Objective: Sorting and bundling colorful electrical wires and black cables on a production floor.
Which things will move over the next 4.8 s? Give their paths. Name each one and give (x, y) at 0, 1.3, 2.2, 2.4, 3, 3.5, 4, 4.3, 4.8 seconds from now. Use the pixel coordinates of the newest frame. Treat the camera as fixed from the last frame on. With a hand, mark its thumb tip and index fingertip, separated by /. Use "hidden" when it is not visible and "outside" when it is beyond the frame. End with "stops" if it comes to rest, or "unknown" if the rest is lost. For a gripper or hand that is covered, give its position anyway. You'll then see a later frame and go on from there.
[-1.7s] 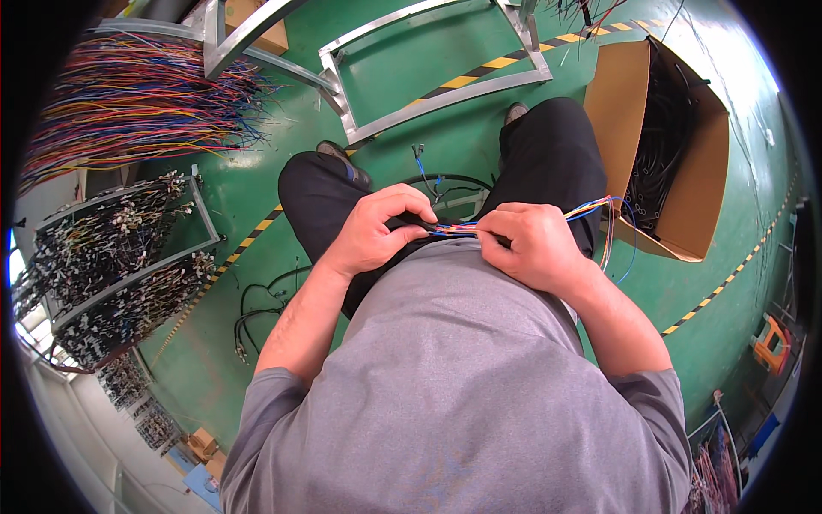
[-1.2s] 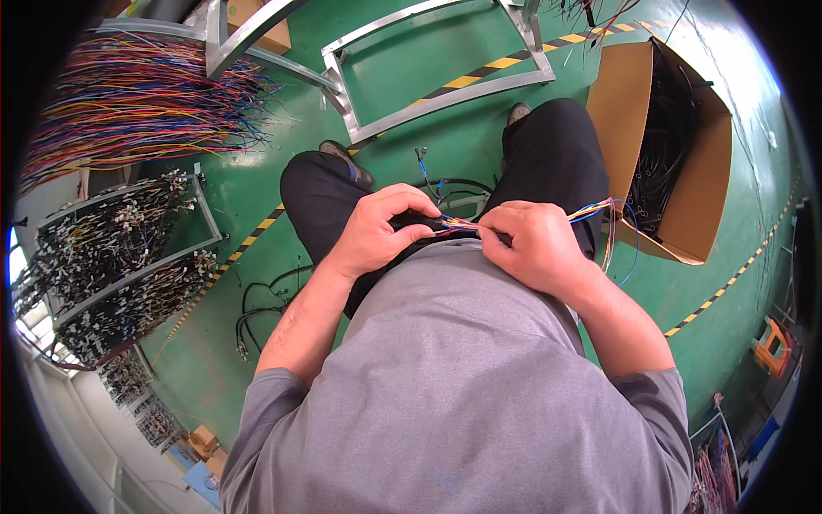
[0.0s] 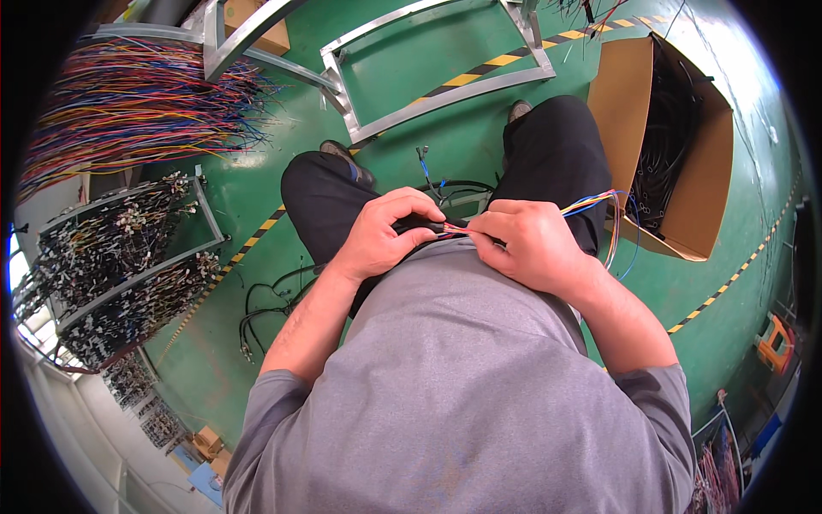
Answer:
black-sleeved bundle of colorful wires: (452, 229) (458, 227) (459, 214) (465, 217) (465, 218) (465, 212) (461, 203) stops
left hand: (432, 239)/(436, 218) (443, 238)/(445, 215) (434, 221)/(439, 201) (447, 224)/(448, 205) (451, 227)/(451, 208) (447, 220)/(447, 202) (446, 211)/(446, 193) (447, 212)/(447, 194) (451, 211)/(458, 190)
right hand: (481, 239)/(479, 232) (483, 230)/(485, 220) (515, 223)/(524, 222) (491, 227)/(507, 227) (484, 224)/(498, 222) (509, 216)/(521, 216) (524, 199)/(527, 209) (491, 209)/(500, 214) (509, 191)/(514, 198)

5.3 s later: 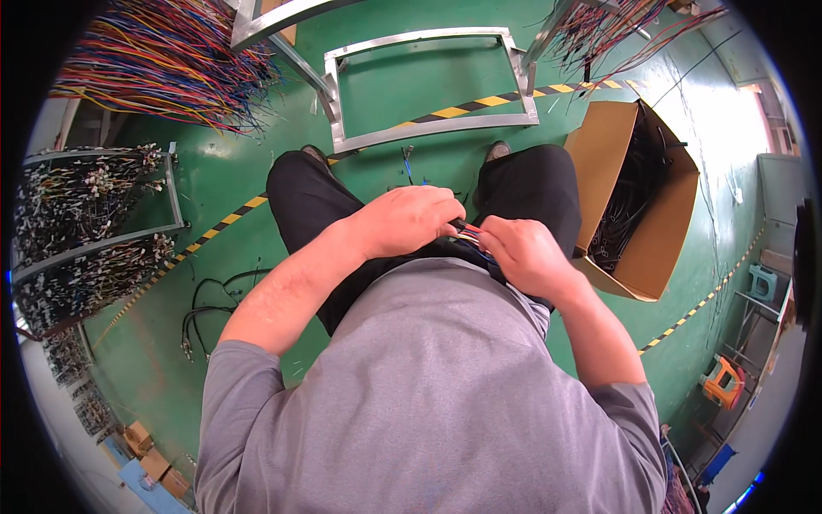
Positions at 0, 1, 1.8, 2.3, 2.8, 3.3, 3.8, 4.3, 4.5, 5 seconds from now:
black-sleeved bundle of colorful wires: (462, 229) (458, 215) (459, 212) (459, 210) (450, 188) (440, 183) (435, 193) (435, 189) (428, 188) (440, 212)
left hand: (449, 233)/(453, 218) (444, 222)/(446, 205) (444, 218)/(444, 202) (447, 214)/(449, 199) (434, 191)/(436, 176) (429, 187)/(427, 172) (424, 199)/(422, 182) (426, 196)/(426, 181) (422, 193)/(421, 179) (431, 211)/(430, 196)
right hand: (488, 238)/(492, 243) (481, 221)/(485, 234) (478, 214)/(480, 227) (476, 213)/(481, 212) (476, 189)/(470, 201) (466, 194)/(459, 188) (469, 203)/(468, 219) (465, 195)/(452, 197) (456, 199)/(446, 209) (448, 206)/(458, 225)

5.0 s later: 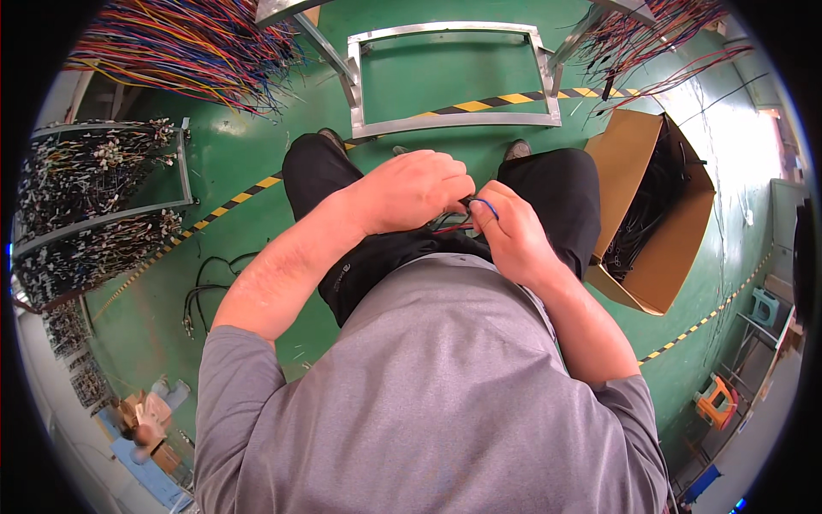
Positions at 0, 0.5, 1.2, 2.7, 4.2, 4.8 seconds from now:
black-sleeved bundle of colorful wires: (465, 209) (463, 211) (462, 208) (441, 188) (517, 122) (542, 198)
left hand: (455, 208)/(456, 192) (453, 210)/(455, 195) (451, 208)/(452, 191) (435, 253)/(426, 225) (645, 25)/(651, 38) (665, 114)/(684, 96)
right hand: (474, 204)/(482, 224) (481, 199)/(477, 228) (492, 203)/(467, 216) (454, 184)/(454, 154) (416, 235)/(403, 215) (724, 97)/(720, 64)

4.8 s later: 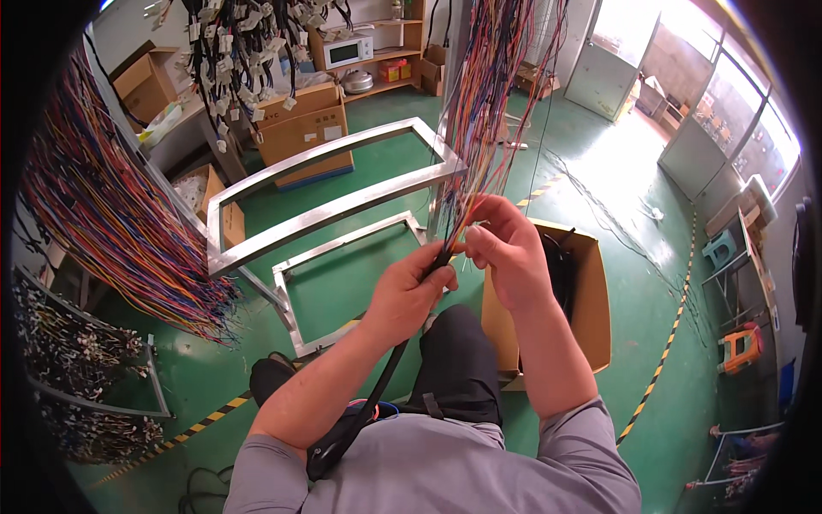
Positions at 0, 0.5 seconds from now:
right hand: (471, 229)/(471, 201) (492, 228)/(482, 195)

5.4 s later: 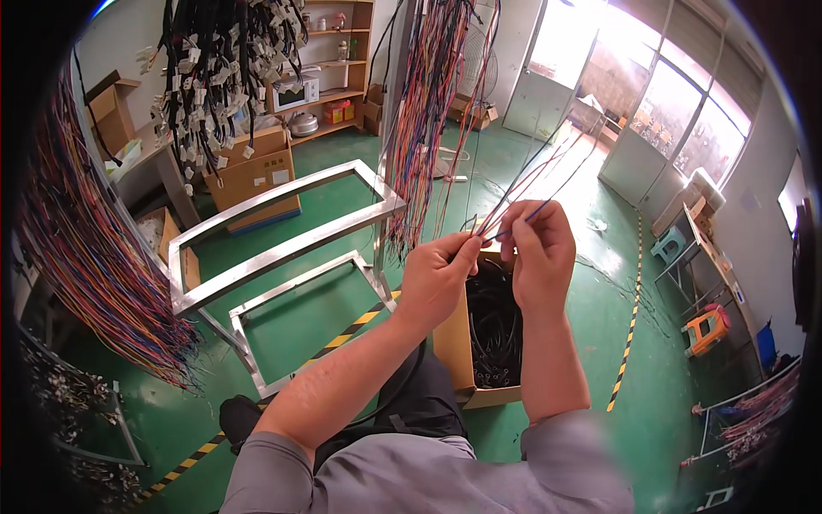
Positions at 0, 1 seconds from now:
black-sleeved bundle of colorful wires: (421, 350) (433, 308)
left hand: (477, 241)/(486, 246) (472, 268)/(478, 260)
right hand: (524, 218)/(523, 218) (552, 188)/(537, 193)

